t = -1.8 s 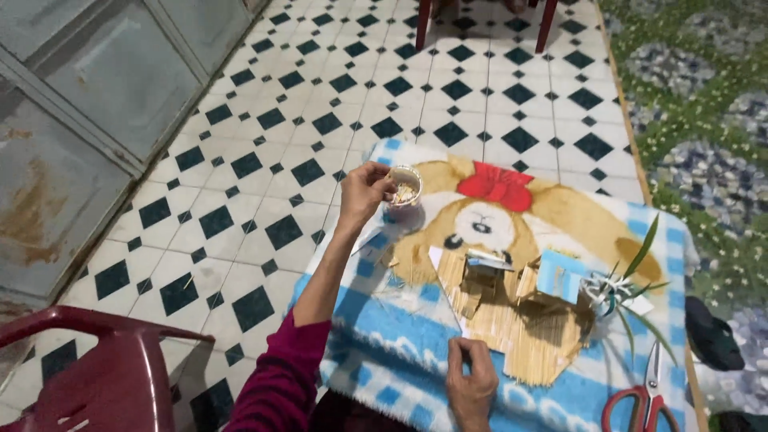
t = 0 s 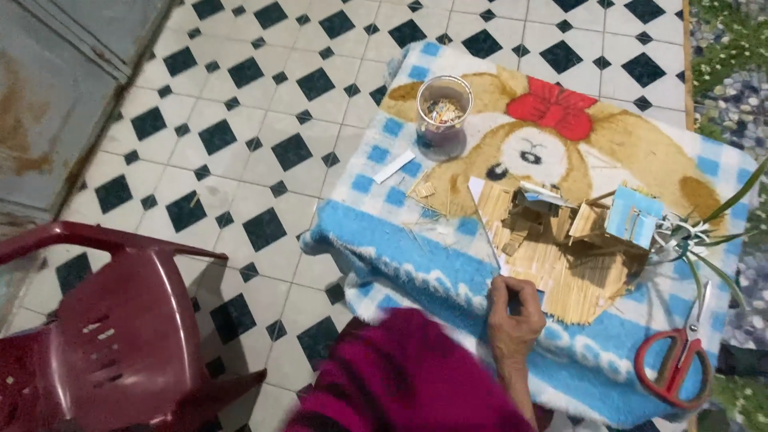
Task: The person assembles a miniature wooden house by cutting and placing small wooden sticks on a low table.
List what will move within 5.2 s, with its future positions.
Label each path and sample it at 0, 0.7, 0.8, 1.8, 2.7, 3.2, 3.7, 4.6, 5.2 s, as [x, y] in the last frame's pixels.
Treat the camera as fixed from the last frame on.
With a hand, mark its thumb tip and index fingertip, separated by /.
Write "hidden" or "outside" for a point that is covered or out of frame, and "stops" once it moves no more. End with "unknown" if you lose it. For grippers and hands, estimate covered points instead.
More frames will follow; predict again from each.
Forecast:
left hand: outside [391, 231]/[396, 224] [394, 227]/[400, 220] [414, 205]/[415, 206] [373, 186]/[369, 177] stops
right hand: [500, 279]/[498, 282] [440, 224]/[442, 222] [444, 227]/[444, 225] [446, 251]/[449, 253] [392, 190]/[396, 174] [407, 202]/[408, 198] [417, 210]/[427, 204] [389, 176]/[382, 161] [424, 180]/[424, 173]

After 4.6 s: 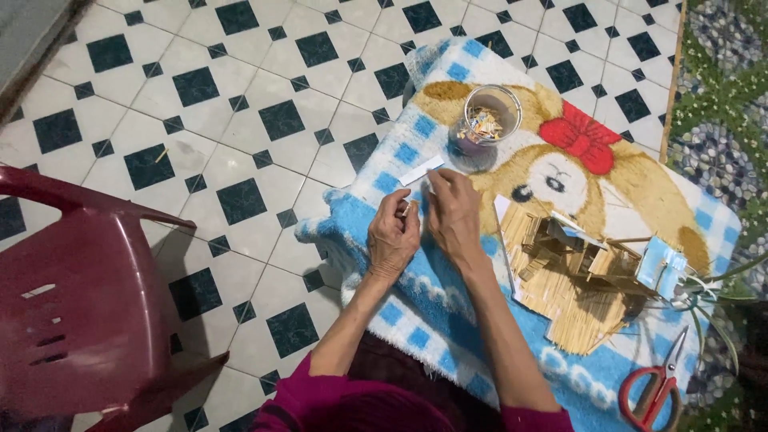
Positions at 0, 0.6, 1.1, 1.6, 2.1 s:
white paper strip: [421, 170] [447, 195] [447, 195] hidden hidden
small bunch of wooden stick scraps: [402, 210] [403, 206] [402, 204] [404, 216] [389, 219]
left hand: [414, 205]/[410, 191] [412, 203]/[408, 189] [413, 201]/[409, 187] [422, 215]/[414, 198] [407, 213]/[393, 199]
right hand: [427, 192]/[424, 174] [469, 205]/[468, 197] [456, 219]/[457, 217] [460, 211]/[465, 196] [504, 218]/[509, 213]

